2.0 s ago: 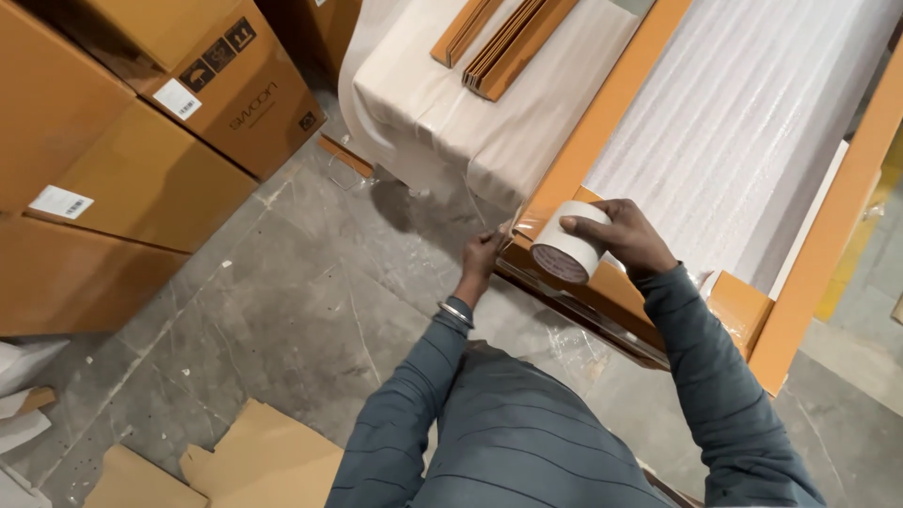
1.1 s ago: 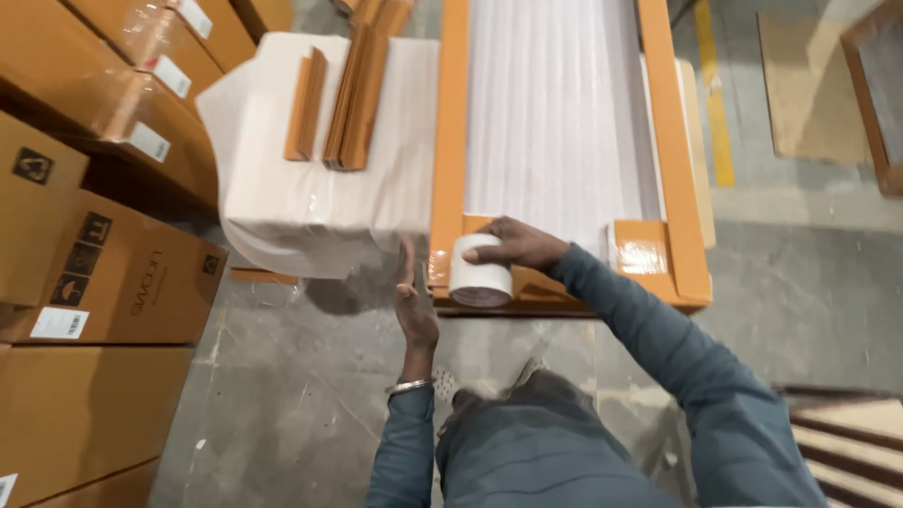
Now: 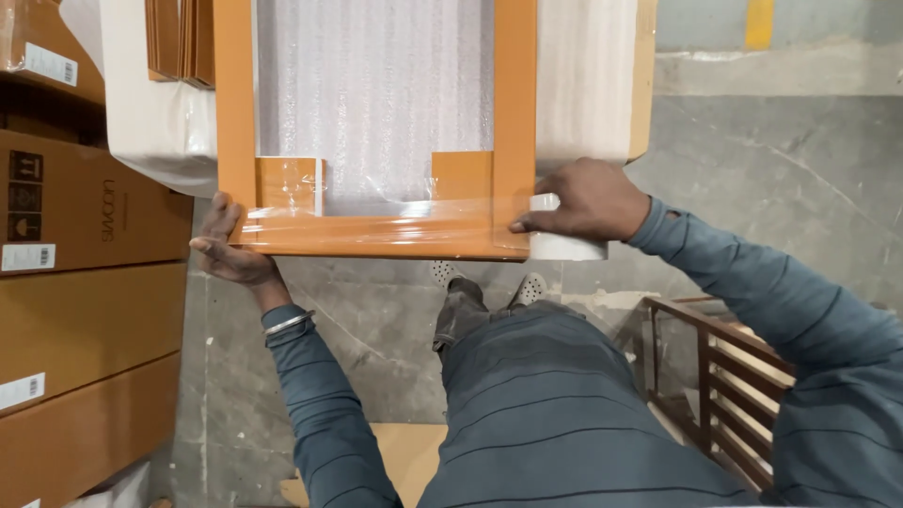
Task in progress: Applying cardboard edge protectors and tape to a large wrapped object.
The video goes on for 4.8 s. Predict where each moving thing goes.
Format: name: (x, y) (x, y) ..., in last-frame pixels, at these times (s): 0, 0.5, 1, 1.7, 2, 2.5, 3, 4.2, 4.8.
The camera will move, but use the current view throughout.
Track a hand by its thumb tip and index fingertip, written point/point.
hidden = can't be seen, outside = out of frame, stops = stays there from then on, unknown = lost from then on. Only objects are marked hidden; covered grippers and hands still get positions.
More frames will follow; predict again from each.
roll of clear tape: (564, 233) (560, 227) (553, 232) (550, 240) (551, 244) (560, 254) hidden (553, 279) (573, 292)
left hand: (196, 242)/(239, 210) (190, 239)/(223, 190) (415, 244)/(348, 207) (542, 266)/(550, 217) (532, 253)/(533, 213) (553, 213)/(545, 213) (562, 216)/(554, 217) (532, 278)/(540, 258) (491, 318)/(508, 263)
right hand: (519, 231)/(530, 203) (553, 206)/(560, 211) (536, 217)/(547, 223) (557, 247)/(542, 217) (543, 245)/(536, 214) (545, 232)/(534, 198) (548, 239)/(556, 232) (554, 267)/(557, 257) (580, 288)/(587, 280)

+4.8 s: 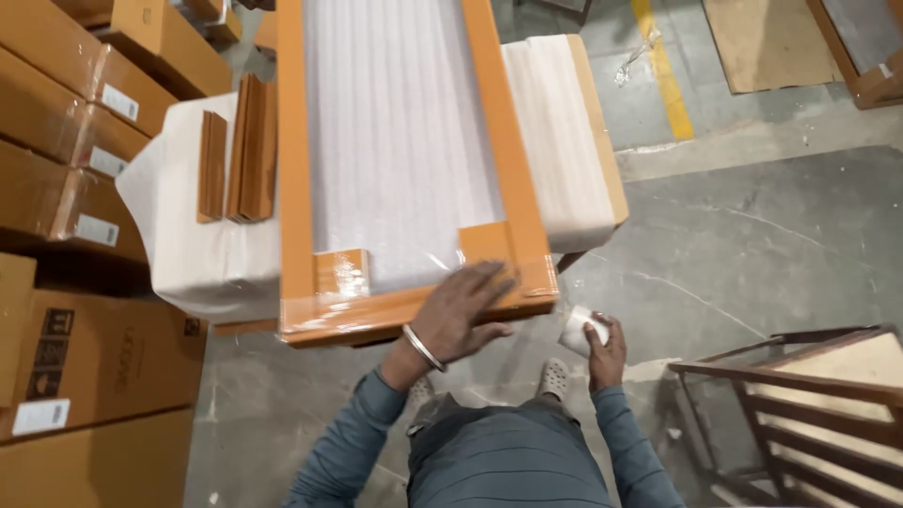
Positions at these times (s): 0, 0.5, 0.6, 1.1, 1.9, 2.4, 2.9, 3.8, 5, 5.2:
roll of clear tape: (581, 330) (616, 387) (623, 413) (550, 353) (427, 364) (357, 380) (312, 419) (352, 358) stops
left hand: (512, 332)/(516, 281) (363, 341)/(361, 261) (355, 337)/(349, 259) (349, 333)/(341, 259) (362, 368)/(374, 297) (347, 370)/(353, 357) (223, 350)/(244, 346) (258, 273)/(271, 266) (301, 288)/(334, 265) (262, 259)/(266, 227)
right hand: (586, 325)/(591, 317) (625, 389)/(644, 397) (632, 418)/(651, 423) (566, 361)/(577, 362) (437, 370)/(449, 350) (365, 379)/(392, 324) (303, 470)/(313, 430) (327, 390)/(347, 379) stops

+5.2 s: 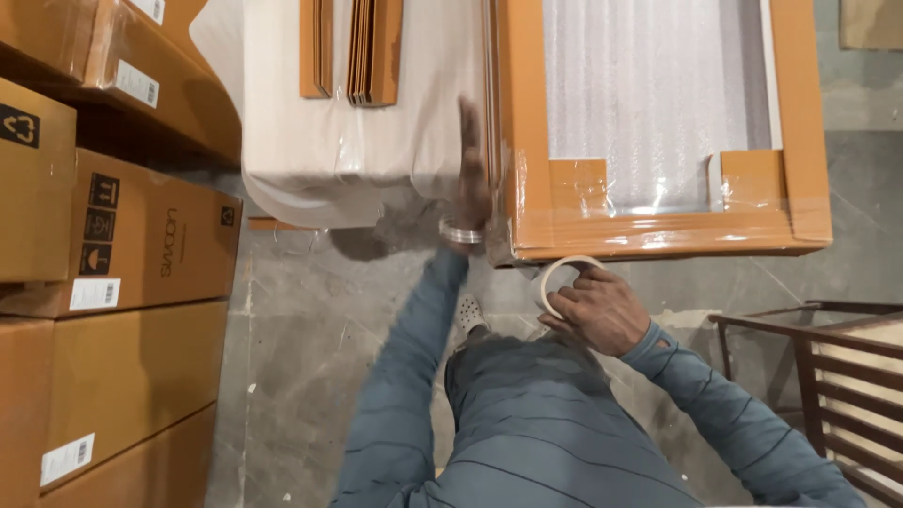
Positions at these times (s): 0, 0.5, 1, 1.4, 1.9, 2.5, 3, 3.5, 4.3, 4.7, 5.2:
roll of clear tape: (573, 286) (563, 279) (576, 279) (860, 276) (837, 181) (815, 187) (793, 184) (846, 163) (825, 177) (839, 173) (869, 169)
left hand: (479, 151)/(472, 108) (524, 108)/(509, 58) (526, 243)/(537, 208) (485, 239)/(503, 214) (482, 267)/(505, 238) (730, 261)/(654, 245) outside/(854, 200) (879, 211)/(874, 205) (842, 211)/(830, 209) (890, 203)/(878, 189) (892, 206)/(878, 196)
right hand: (543, 321)/(561, 308) (536, 312)/(555, 298) (578, 314)/(581, 304) (843, 319)/(834, 294) (825, 231)/(832, 207) (809, 239)/(811, 213) (804, 227)/(798, 205) (860, 202)/(843, 183) (844, 208)/(846, 185) (857, 196)/(839, 189) (872, 200)/(857, 160)

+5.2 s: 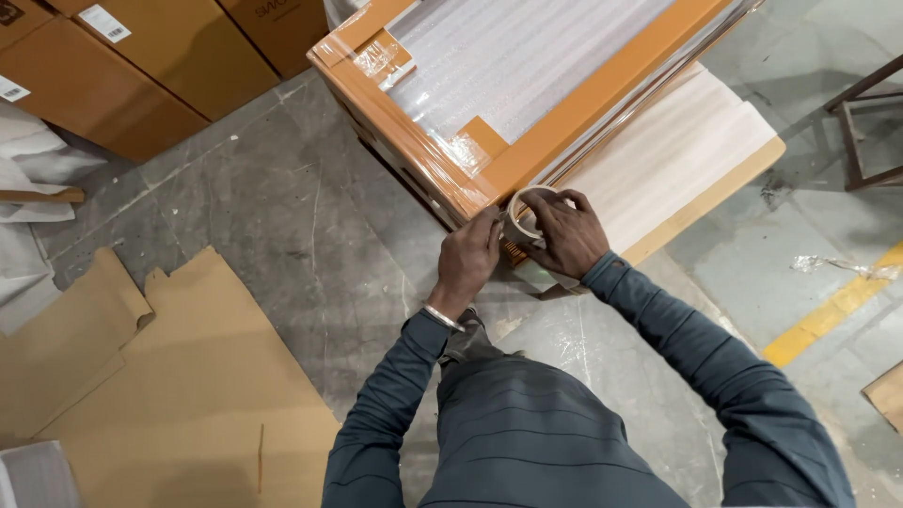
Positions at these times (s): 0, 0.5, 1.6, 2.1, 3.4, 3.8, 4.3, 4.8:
roll of clear tape: (532, 214) (528, 211) (534, 214) (530, 211) (527, 204) (571, 297) (573, 347) (536, 323)
left hand: (502, 225)/(497, 203) (504, 214)/(501, 202) (494, 224)/(496, 204) (483, 223)/(492, 206) (486, 217)/(489, 204) (490, 214)/(495, 197) (508, 234)/(514, 210) (486, 219)/(473, 175)
right hand: (522, 245)/(525, 193) (505, 222)/(506, 202) (501, 223)/(501, 206) (494, 222)/(498, 214) (490, 218)/(493, 206) (546, 309)/(542, 300) (561, 338)/(554, 334) (531, 319)/(527, 314)

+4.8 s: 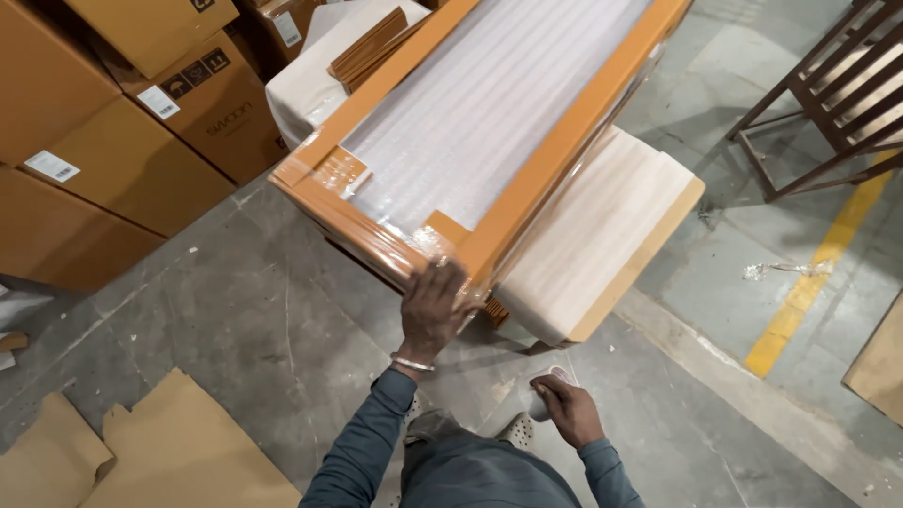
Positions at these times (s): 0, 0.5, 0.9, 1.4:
roll of clear tape: (549, 394) (436, 383) (515, 400) (287, 312)
left hand: (478, 301)/(458, 262) (333, 166)/(301, 129) (312, 145)/(292, 135) (300, 151)/(307, 162)
right hand: (541, 387)/(535, 382) (449, 383)/(449, 377) (531, 414)/(582, 407) (410, 399)/(426, 381)

